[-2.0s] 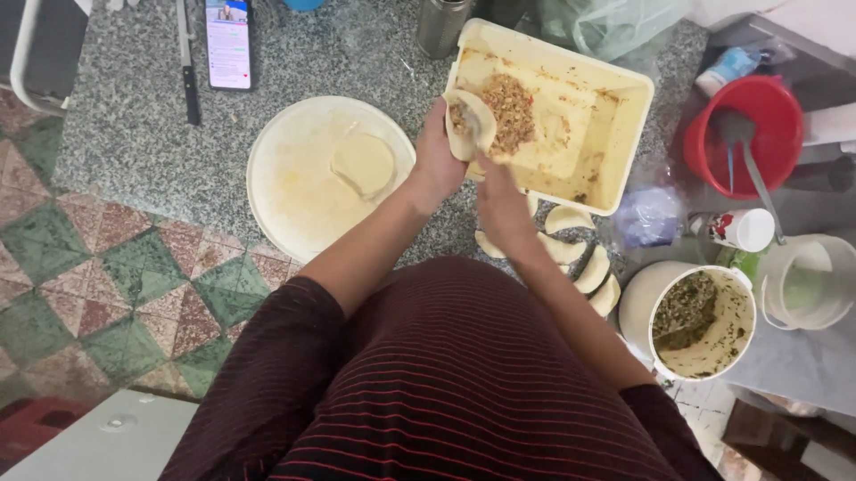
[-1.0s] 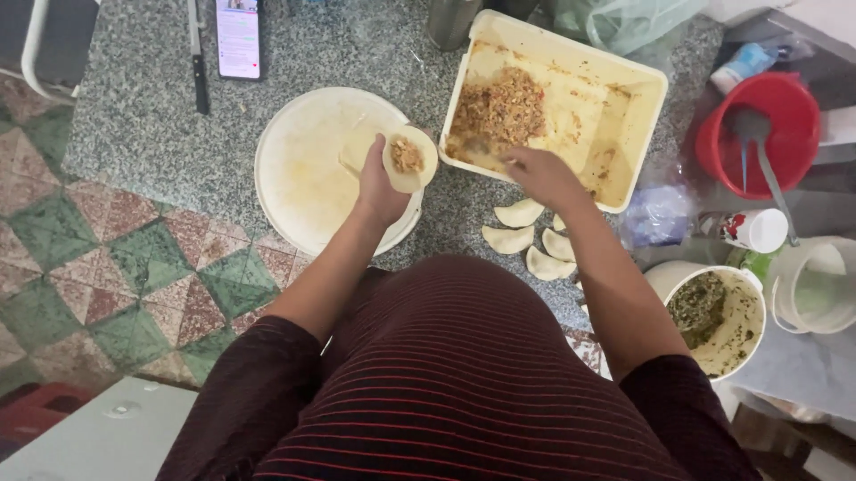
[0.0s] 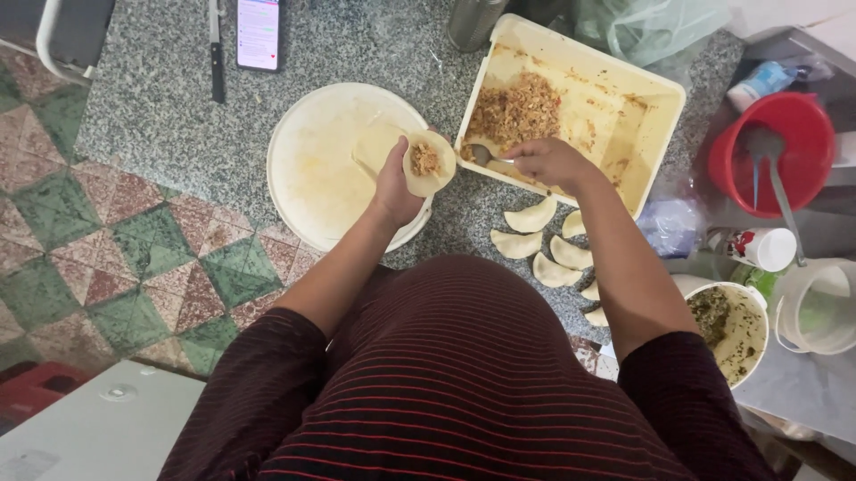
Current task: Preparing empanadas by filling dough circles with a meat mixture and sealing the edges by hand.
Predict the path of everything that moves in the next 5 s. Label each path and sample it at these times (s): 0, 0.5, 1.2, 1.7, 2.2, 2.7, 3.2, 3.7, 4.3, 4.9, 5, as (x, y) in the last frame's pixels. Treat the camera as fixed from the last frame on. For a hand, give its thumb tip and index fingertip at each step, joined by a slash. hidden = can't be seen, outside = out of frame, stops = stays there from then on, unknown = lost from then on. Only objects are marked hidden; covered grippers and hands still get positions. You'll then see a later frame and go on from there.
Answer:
metal spoon: (504, 160) (469, 152) (484, 165) (487, 145) (552, 152) (491, 151) stops
empanada dough with meat filling: (428, 163) (447, 142) (457, 119) (460, 130) (421, 147) (427, 169) (465, 168) (490, 174) (462, 187) (455, 218) (457, 227)
left hand: (405, 132)/(432, 130) (415, 121)/(450, 112) (418, 91)/(464, 82) (425, 96)/(471, 88) (382, 117)/(432, 109) (388, 132)/(441, 128) (450, 156)/(459, 135) (475, 180)/(494, 156) (451, 185)/(463, 166) (456, 210)/(460, 205) (459, 220)/(464, 215)
right hand: (514, 162)/(504, 157) (478, 195)/(468, 168) (500, 221)/(491, 187) (509, 202)/(500, 168) (550, 186)/(553, 156) (466, 174)/(473, 164) (490, 175)/(483, 172) (485, 172)/(496, 170) (490, 185)/(489, 186) (475, 213)/(468, 205) (465, 227)/(469, 217)

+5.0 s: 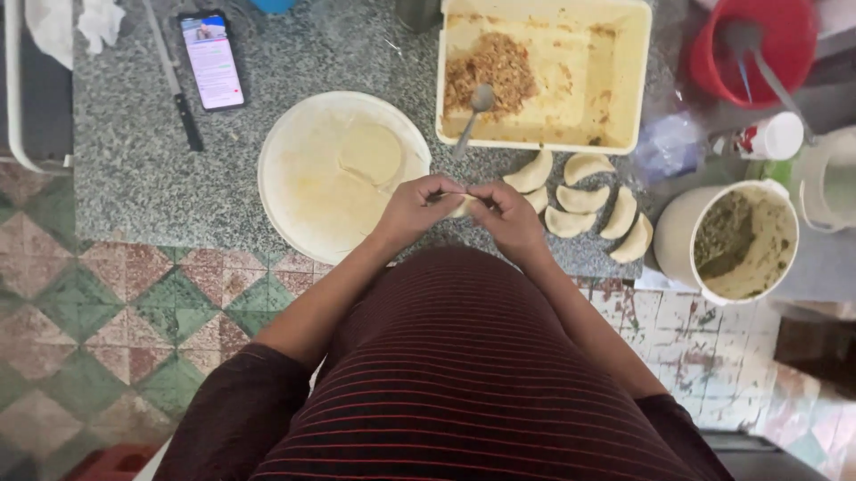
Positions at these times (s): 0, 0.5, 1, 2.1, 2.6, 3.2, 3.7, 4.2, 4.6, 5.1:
empanada dough with meat filling: (463, 204) (504, 221) (564, 255) (606, 281) (595, 288) (595, 298) (588, 299) (572, 278) (567, 279) (562, 279)
left hand: (463, 196)/(466, 190) (511, 225)/(503, 210) (572, 260)/(566, 245) (605, 277)/(602, 270) (587, 272)/(583, 267) (585, 279)/(582, 278) (579, 281)/(574, 269) (561, 267)/(558, 257) (567, 279)/(564, 273) (554, 282)/(548, 267)
right hand: (470, 202)/(471, 191) (521, 221)/(516, 220) (569, 262)/(566, 242) (617, 284)/(609, 269) (608, 289)/(598, 283) (604, 293)/(596, 290) (599, 293)/(590, 294) (579, 281)/(575, 276) (575, 284)/(571, 278) (578, 288)/(571, 282)

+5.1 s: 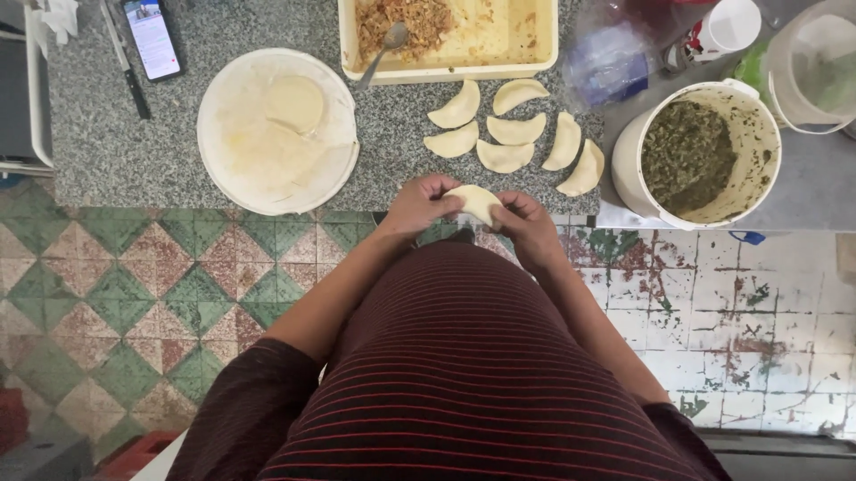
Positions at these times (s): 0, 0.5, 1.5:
empanada dough with meat filling: (475, 200) (486, 204) (521, 185)
left hand: (464, 203)/(463, 191) (480, 215)/(485, 202) (408, 229)/(418, 236)
right hand: (488, 206)/(487, 204) (525, 191)/(488, 192) (527, 190)/(551, 171)

